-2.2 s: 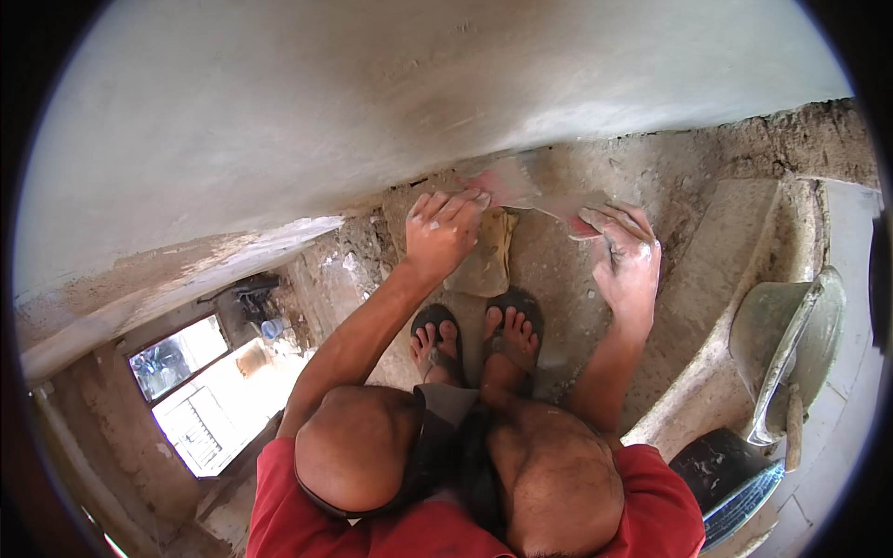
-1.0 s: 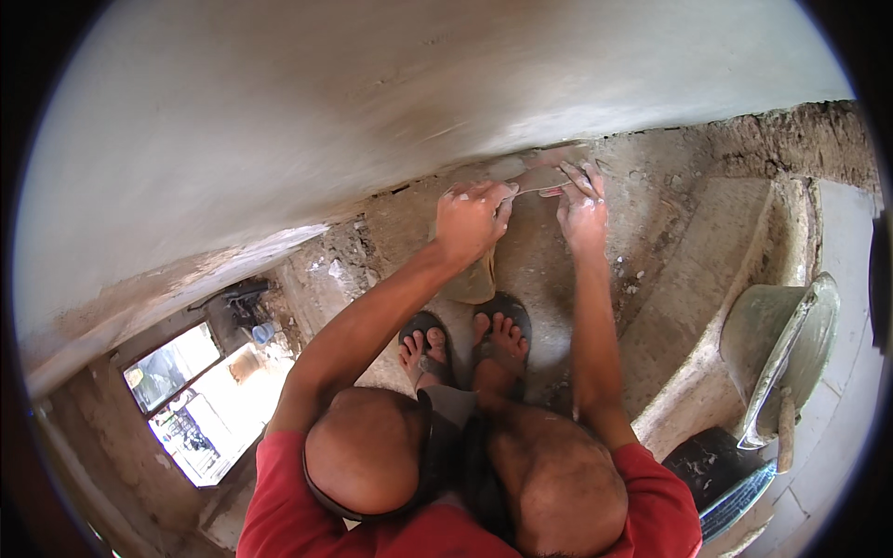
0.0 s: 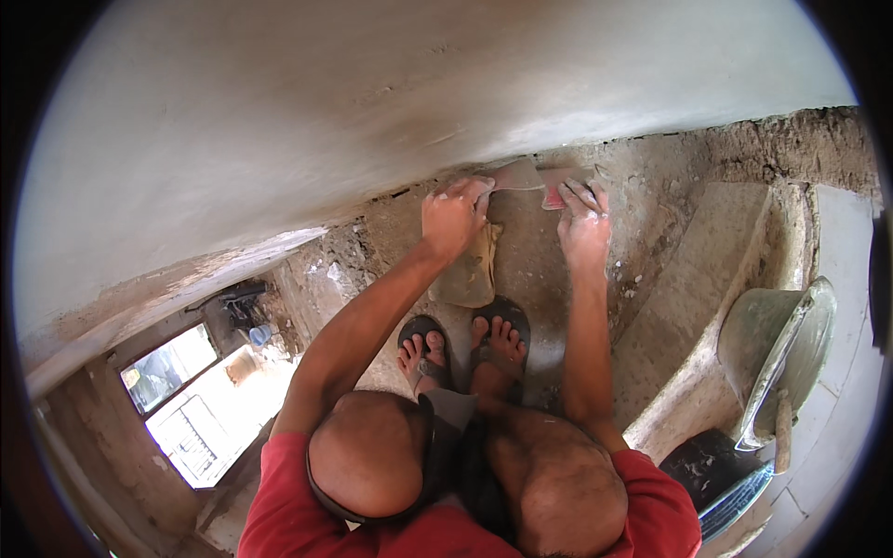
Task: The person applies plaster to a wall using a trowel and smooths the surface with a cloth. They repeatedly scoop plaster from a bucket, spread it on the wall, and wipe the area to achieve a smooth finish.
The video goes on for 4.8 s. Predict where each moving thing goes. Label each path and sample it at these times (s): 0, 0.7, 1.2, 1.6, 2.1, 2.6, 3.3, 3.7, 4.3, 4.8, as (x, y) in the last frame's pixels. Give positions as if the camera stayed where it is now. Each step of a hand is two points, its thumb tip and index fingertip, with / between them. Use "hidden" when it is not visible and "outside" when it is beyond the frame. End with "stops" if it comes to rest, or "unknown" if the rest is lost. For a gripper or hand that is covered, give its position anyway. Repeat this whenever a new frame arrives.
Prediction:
red plastic scraper: (511, 176) (515, 187) (507, 200) (500, 209) (495, 214) (492, 214) (481, 221) (475, 221) (472, 215) (460, 220)
red plastic scraper: (564, 186) (562, 179) (568, 173) (570, 173) (568, 164) (567, 168) (564, 186) (564, 178) (548, 185) (558, 180)
left hand: (484, 198)/(487, 185) (490, 199)/(496, 192) (475, 216)/(482, 208) (470, 228)/(477, 218) (466, 233)/(470, 222) (463, 235)/(466, 223) (455, 241)/(458, 229) (447, 240)/(448, 230) (443, 237)/(443, 228) (434, 242)/(432, 232)
right hand: (573, 208)/(563, 186) (573, 204)/(564, 178) (584, 193)/(574, 171) (575, 190)/(566, 170) (585, 181)/(575, 158) (579, 186)/(573, 165) (572, 214)/(571, 186) (565, 204)/(564, 181) (543, 207)/(542, 184) (553, 201)/(554, 176)

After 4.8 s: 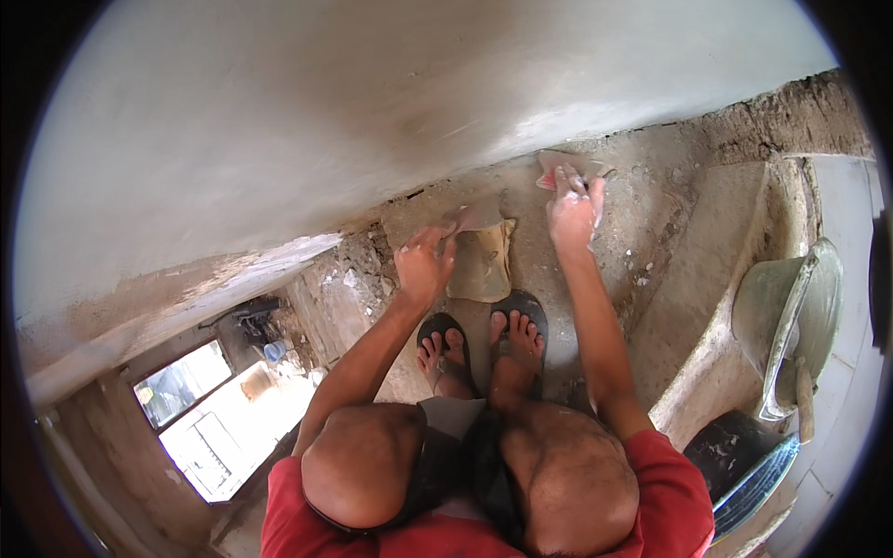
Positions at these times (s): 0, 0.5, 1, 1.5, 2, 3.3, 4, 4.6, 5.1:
red plastic scraper: (474, 216) (467, 217) (448, 221) (418, 228) (411, 226) (471, 258) stops
red plastic scraper: (565, 170) (545, 177) (527, 182) (585, 221) stops
folded brown paper pad: (481, 262) (481, 262) (481, 262) (481, 262) (481, 260) (577, 227) (630, 186) (617, 184) (754, 144)
left hand: (450, 240)/(448, 230) (441, 240)/(440, 230) (424, 246)/(417, 240) (403, 250)/(397, 242) (397, 253)/(393, 251) (444, 271)/(433, 256) (315, 295)/(305, 275) (423, 260)/(424, 235) (339, 236)/(319, 207)
right hand: (562, 197)/(561, 174) (543, 191)/(543, 181) (517, 189)/(515, 181) (592, 209)/(628, 189) (501, 239)/(499, 225) (567, 207)/(556, 184) (596, 190)/(584, 170) (677, 196)/(664, 162) (793, 100)/(775, 62)

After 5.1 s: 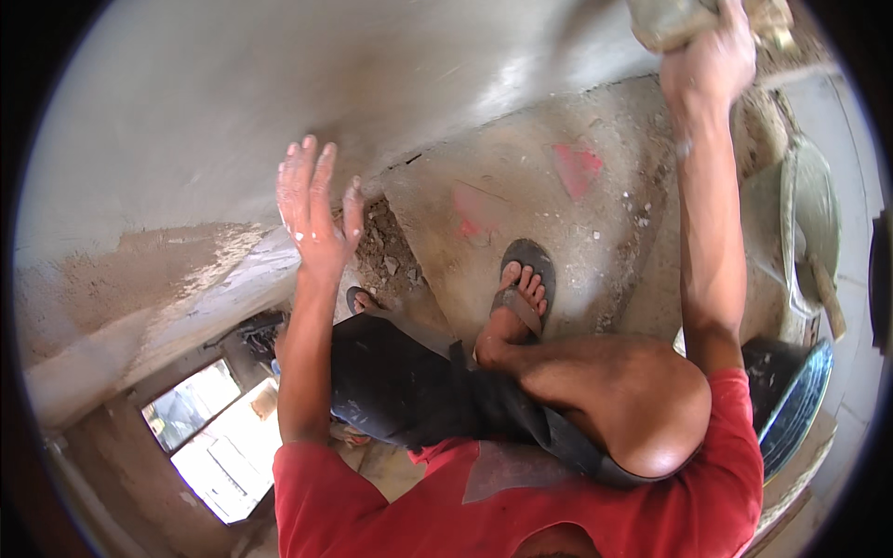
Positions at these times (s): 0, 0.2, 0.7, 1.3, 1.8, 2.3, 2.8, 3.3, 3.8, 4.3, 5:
folded brown paper pad: (698, 20) (710, 22) (538, 63) (390, 88) (579, 22) (567, 18) (490, 79) (587, 93) hidden hidden hidden
left hand: (348, 181)/(331, 146) (330, 167)/(300, 130) (326, 158)/(276, 129) (320, 167)/(264, 139) (323, 163)/(258, 139) (276, 180)/(219, 168) (273, 159)/(207, 142) (209, 111)/(137, 95) unknown
right hand: (731, 2)/outside (704, 6)/outside (496, 77)/(547, 67) (354, 129)/(380, 80) (549, 79)/(565, 44) (485, 84)/(534, 28) (529, 103)/(483, 76) (508, 128)/(546, 98) unknown

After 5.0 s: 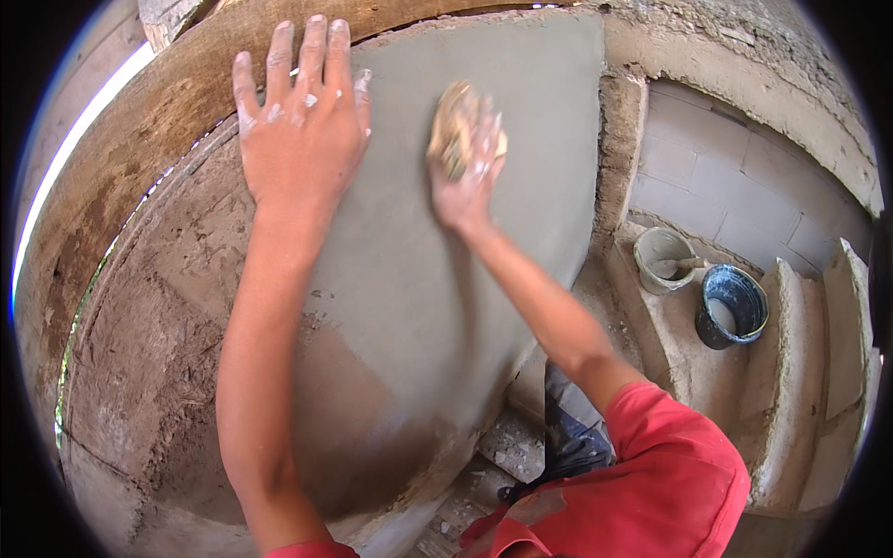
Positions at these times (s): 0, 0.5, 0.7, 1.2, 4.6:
folded brown paper pad: (459, 133) (502, 71) (422, 214) (438, 171) (700, 394)
left hand: (342, 78)/(339, 24) (352, 74)/(348, 42) (332, 87)/(331, 55) (341, 82)/(331, 61) (306, 76)/(299, 57)
right hand: (424, 153)/(463, 104) (470, 82)/(508, 58) (399, 229)/(413, 173) (410, 201)/(428, 144) (691, 268)/(690, 274)

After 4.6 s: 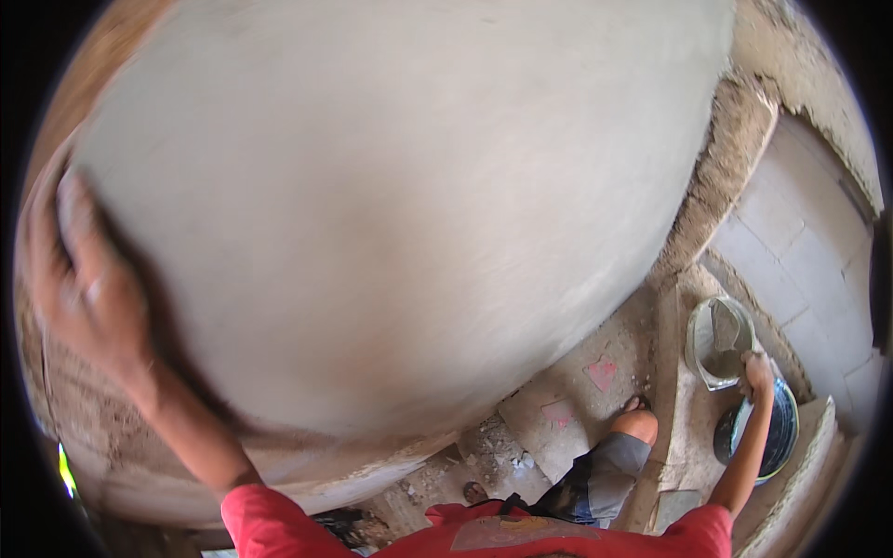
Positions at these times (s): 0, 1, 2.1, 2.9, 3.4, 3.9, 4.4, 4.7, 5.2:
wooden-handled trowel: (731, 363) (553, 173) (532, 151) (464, 167) (487, 160) (525, 101) (538, 98) (517, 139) (532, 113)
left hand: (93, 162)/(94, 126) (127, 154)/(110, 109) (130, 154)/(111, 112) (122, 152)/(110, 108) (129, 157)/(111, 110) (130, 150)/(110, 106) (134, 140)/(115, 94) (131, 149)/(112, 106) (127, 154)/(110, 109)
right hand: (749, 365)/(745, 370) (565, 263)/(554, 245) (545, 229)/(571, 212) (516, 244)/(542, 225) (528, 238)/(552, 218) (551, 200)/(578, 184) (555, 195)/(587, 179) (541, 225)/(569, 210) (549, 211)/(564, 198)

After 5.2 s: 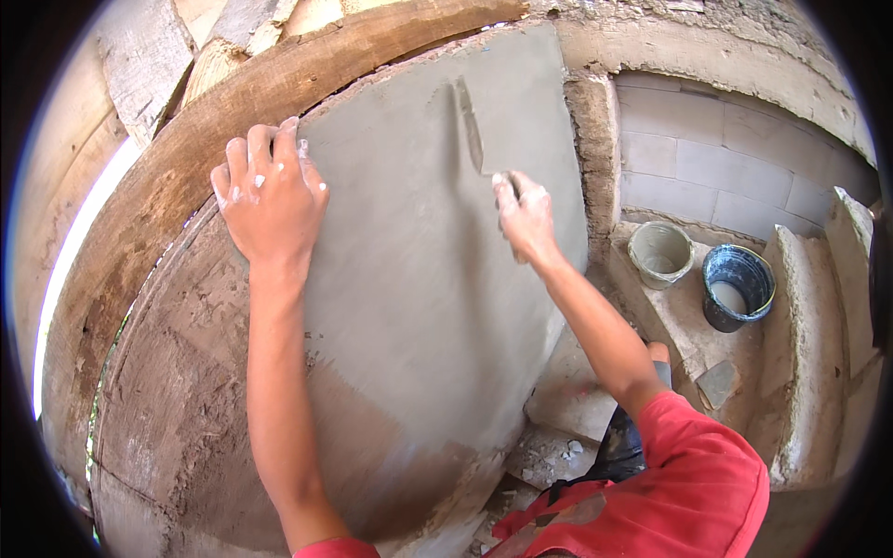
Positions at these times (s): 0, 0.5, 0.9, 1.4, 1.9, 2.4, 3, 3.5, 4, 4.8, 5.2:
wooden-handled trowel: (473, 139) (473, 136) (474, 149) (428, 200) (381, 250) (378, 252) (383, 217) (386, 200) (399, 214) (404, 201) (396, 205)
left hand: (294, 154)/(290, 124) (295, 152)/(290, 123) (296, 152)/(291, 123) (288, 153)/(293, 122) (277, 154)/(293, 122) (274, 154)/(292, 123) (268, 158)/(285, 120) (276, 141)/(288, 111) (279, 133)/(288, 109) stops
right hand: (494, 181)/(497, 182) (491, 177)/(498, 175) (493, 188)/(496, 190) (461, 244)/(468, 231) (415, 291)/(436, 287) (412, 290)/(434, 298) (410, 267)/(432, 270) (407, 253)/(422, 264) (420, 260)/(436, 279) (419, 257)/(439, 257) (417, 248)/(435, 258)

